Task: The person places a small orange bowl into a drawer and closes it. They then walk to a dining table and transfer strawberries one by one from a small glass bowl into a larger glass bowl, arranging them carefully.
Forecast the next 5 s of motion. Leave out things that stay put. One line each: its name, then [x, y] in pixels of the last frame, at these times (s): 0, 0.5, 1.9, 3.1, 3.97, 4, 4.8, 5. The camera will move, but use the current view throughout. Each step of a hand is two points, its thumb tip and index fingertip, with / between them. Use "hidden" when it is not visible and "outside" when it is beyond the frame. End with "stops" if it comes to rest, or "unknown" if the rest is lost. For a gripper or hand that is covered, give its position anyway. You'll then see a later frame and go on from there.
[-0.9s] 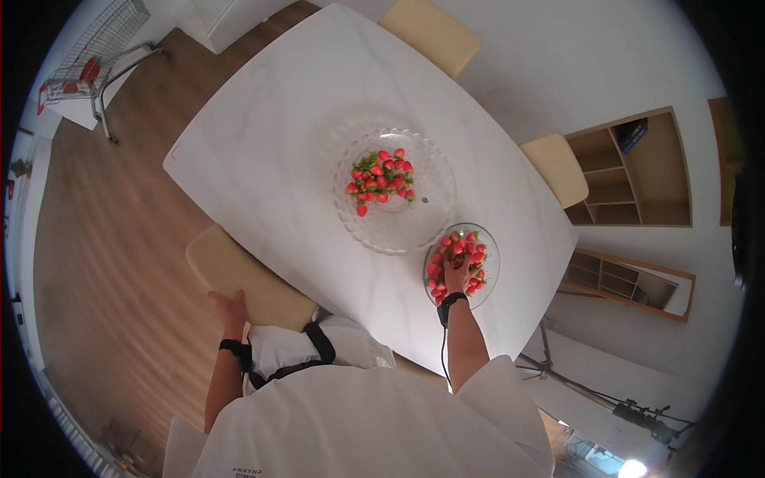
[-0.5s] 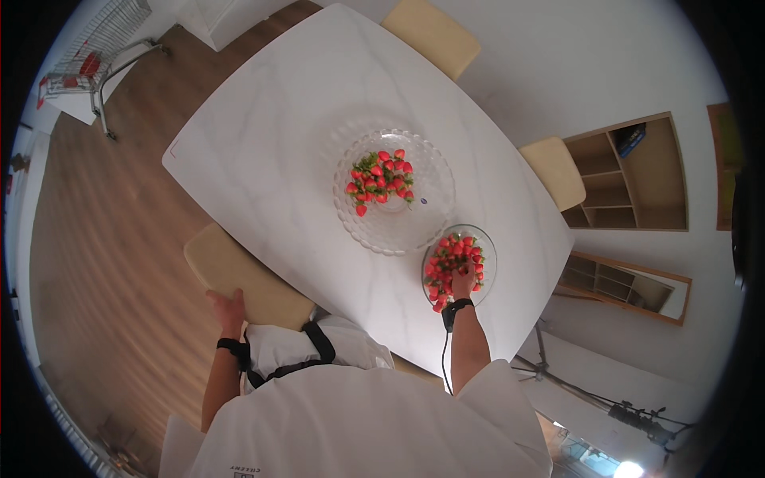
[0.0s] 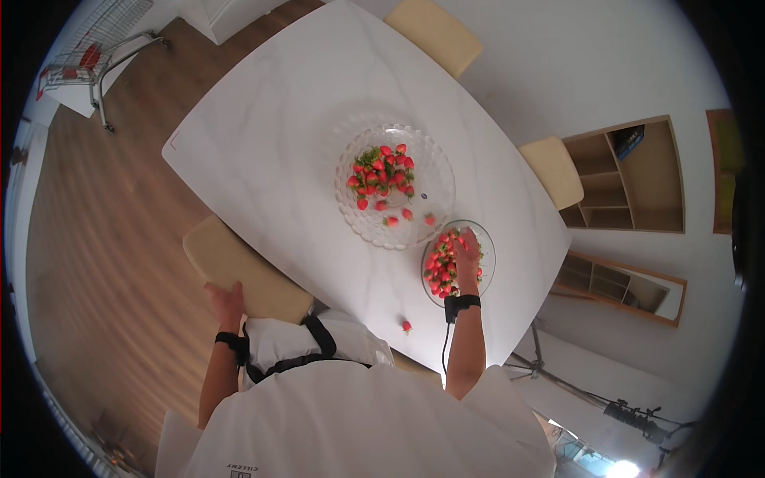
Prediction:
red strawberry: [406, 326] [377, 336] hidden hidden hidden hidden hidden hidden
handful of strawberries: [408, 216] [375, 201] hidden hidden hidden hidden hidden hidden
handful of strawberries: hidden [442, 285] [445, 270] [409, 180] hidden hidden hidden hidden
right hand: [458, 243]/[465, 233] [384, 338]/[396, 324] [442, 268]/[452, 266] [438, 250]/[452, 252] [446, 266]/[450, 267] [452, 265]/[454, 266] [433, 260]/[445, 255] [430, 269]/[439, 259]

